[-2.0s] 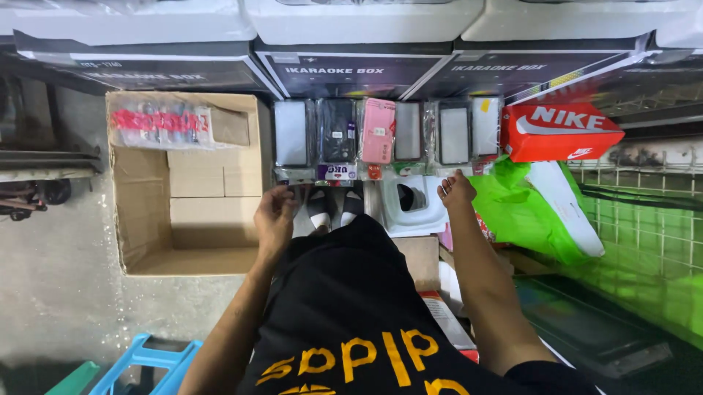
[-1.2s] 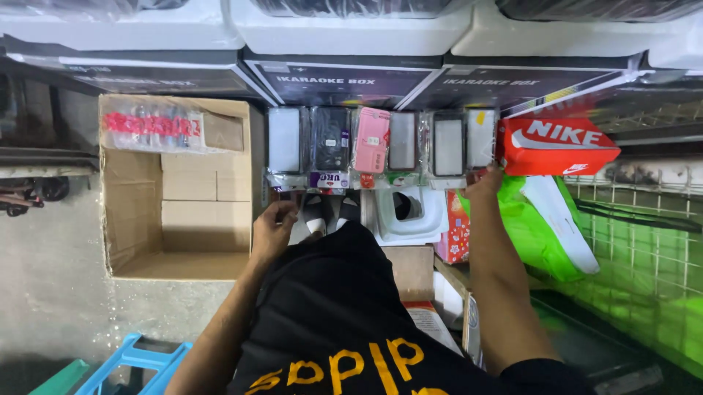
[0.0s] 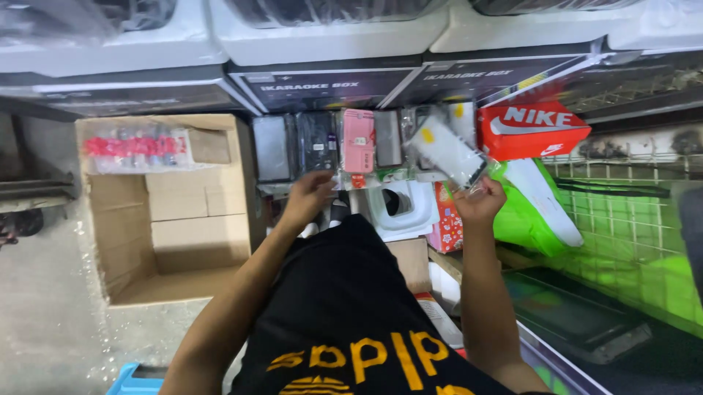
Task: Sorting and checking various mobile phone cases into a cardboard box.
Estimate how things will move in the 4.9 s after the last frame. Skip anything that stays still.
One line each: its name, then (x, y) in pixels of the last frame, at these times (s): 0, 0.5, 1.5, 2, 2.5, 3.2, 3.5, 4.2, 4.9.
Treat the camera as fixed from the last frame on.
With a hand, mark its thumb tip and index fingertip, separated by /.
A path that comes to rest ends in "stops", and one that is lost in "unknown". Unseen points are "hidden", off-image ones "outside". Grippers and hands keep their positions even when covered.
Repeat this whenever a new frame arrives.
bagged white patterned phone case with yellow sticker: (448, 151) (369, 171) (352, 154) (347, 163) (332, 192) (330, 196) (330, 196) (332, 204) (319, 208)
left hand: (331, 185)/(331, 177) (334, 190)/(338, 158) (324, 190)/(318, 167) (320, 192)/(324, 185) (298, 171)/(303, 169) (324, 199)/(327, 186) (323, 201)/(327, 185) (316, 177)/(320, 179) (312, 158)/(316, 160)
right hand: (489, 177)/(479, 158) (434, 145)/(421, 136) (333, 185)/(355, 163) (342, 181)/(351, 169) (330, 209)/(338, 189) (347, 209)/(346, 202) (355, 200)/(348, 204) (363, 169)/(361, 170) (350, 170)/(352, 168)

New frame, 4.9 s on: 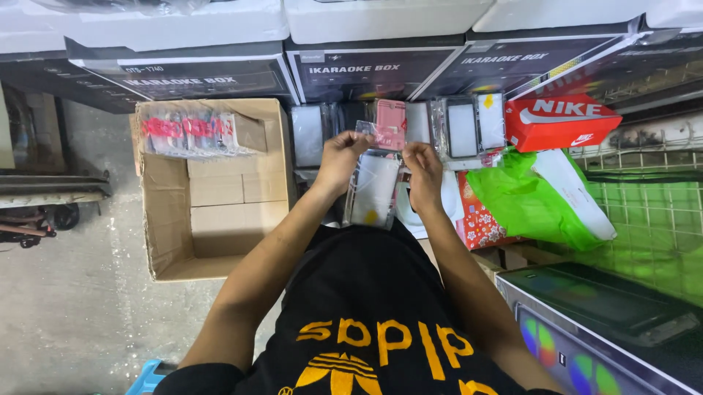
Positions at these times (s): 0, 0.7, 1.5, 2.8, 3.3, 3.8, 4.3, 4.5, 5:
bagged white patterned phone case with yellow sticker: (373, 188) (373, 174) (381, 144) (394, 140) (403, 136) (393, 141) (408, 175) (407, 179) (400, 180)
left hand: (369, 138)/(372, 140) (352, 126)/(351, 130) (365, 148)/(366, 142) (384, 185)/(385, 131) (383, 178)/(368, 131) (392, 174)/(391, 160) (392, 199)/(396, 185) (394, 185)/(394, 181) (370, 143)/(373, 144)
right hand: (407, 150)/(408, 148) (398, 159)/(397, 157) (417, 168)/(408, 167) (398, 177)/(401, 164) (419, 175)/(420, 166) (392, 196)/(401, 186) (431, 164)/(432, 157) (428, 163)/(431, 156) (423, 166)/(423, 160)

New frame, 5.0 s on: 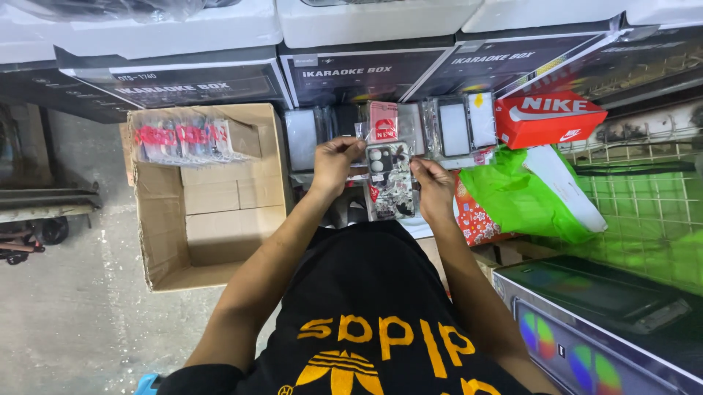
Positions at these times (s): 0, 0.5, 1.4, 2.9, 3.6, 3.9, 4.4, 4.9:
bagged white patterned phone case with yellow sticker: (391, 179) (390, 155) (194, 148) (237, 132) (248, 123) stops
left hand: (362, 142)/(364, 143) (366, 157)/(367, 153) (184, 169)/(188, 168) (241, 168)/(214, 148) (266, 185)/(241, 159) (311, 163)/(305, 136) (377, 159)/(381, 150) (378, 169)/(377, 160)
right hand: (414, 164)/(413, 159) (408, 151)/(411, 155) (233, 157)/(224, 136) (247, 131)/(245, 138) (275, 138)/(274, 130) (398, 142)/(396, 137) (500, 123)/(494, 134) (485, 141)/(487, 142)

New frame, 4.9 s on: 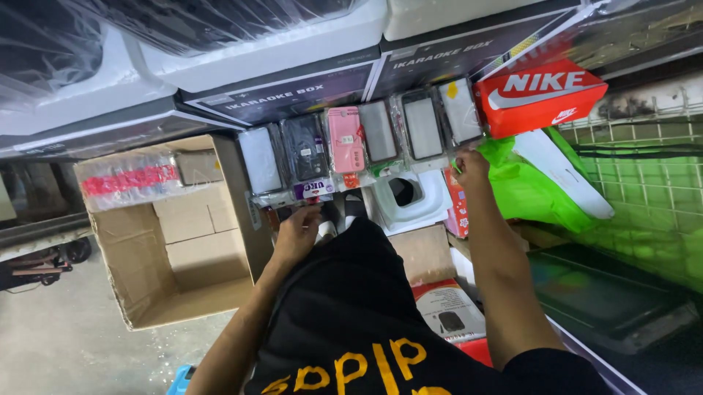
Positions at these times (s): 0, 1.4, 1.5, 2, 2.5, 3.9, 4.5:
bagged black astronaut phone case with yellow sticker: (460, 110) (384, 174) (376, 174) (337, 155) (336, 167) (330, 213) (345, 181)
left hand: (317, 218)/(316, 206) (331, 192)/(345, 169) (327, 205)/(342, 178) (320, 202)/(316, 179) (320, 217)/(317, 190) (304, 196)/(307, 190) (310, 206)/(323, 199)
right hand: (459, 150)/(462, 151) (422, 170)/(426, 161) (413, 164)/(414, 146) (328, 200)/(338, 179) (332, 200)/(331, 189) (328, 186)/(334, 188) (350, 182)/(356, 182)

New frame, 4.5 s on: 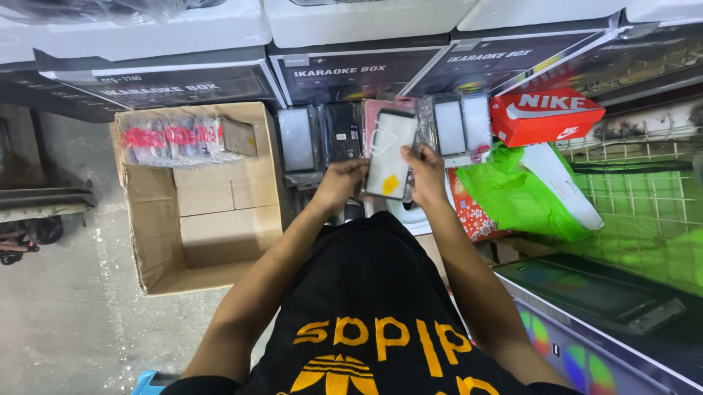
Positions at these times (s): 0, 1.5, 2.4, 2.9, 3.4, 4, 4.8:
bagged black astronaut phone case with yellow sticker: (390, 154) (372, 186) (371, 171) (375, 172) (396, 142) (376, 142) (377, 148)
left hand: (366, 167)/(375, 163) (359, 132)/(367, 137) (342, 117)/(353, 121) (346, 119)/(357, 123) (365, 135)/(353, 130) (366, 153)/(368, 142) (354, 154)/(359, 152)
right hand: (404, 149)/(408, 151) (381, 134)/(386, 128) (379, 198)/(388, 157) (389, 174)/(389, 174) (400, 164)/(409, 154) (392, 168)/(403, 150) (385, 178)/(390, 169)

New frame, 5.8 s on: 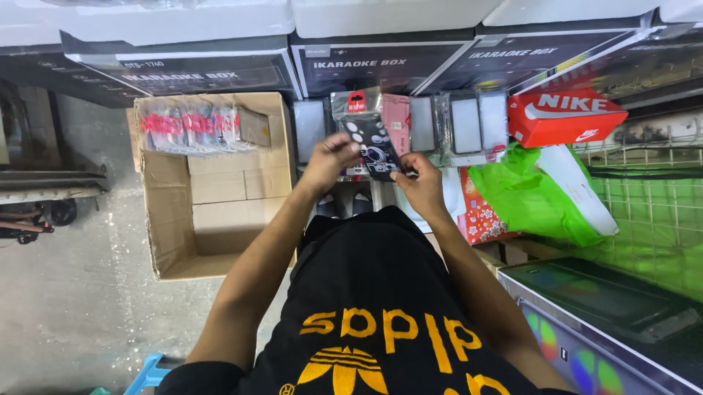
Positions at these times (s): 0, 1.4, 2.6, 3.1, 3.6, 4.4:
bagged black astronaut phone case with yellow sticker: (372, 145) (388, 159) (223, 137) (227, 129) (259, 119) (262, 120)
left hand: (356, 145)/(359, 142) (371, 134)/(374, 129) (201, 163)/(167, 121) (213, 153)/(206, 124) (232, 156)/(225, 148) (242, 146)/(237, 135)
right hand: (392, 173)/(397, 163) (393, 186)/(394, 169) (257, 155)/(245, 133) (234, 155)/(229, 143) (256, 137)/(262, 112) (268, 119)/(256, 144)

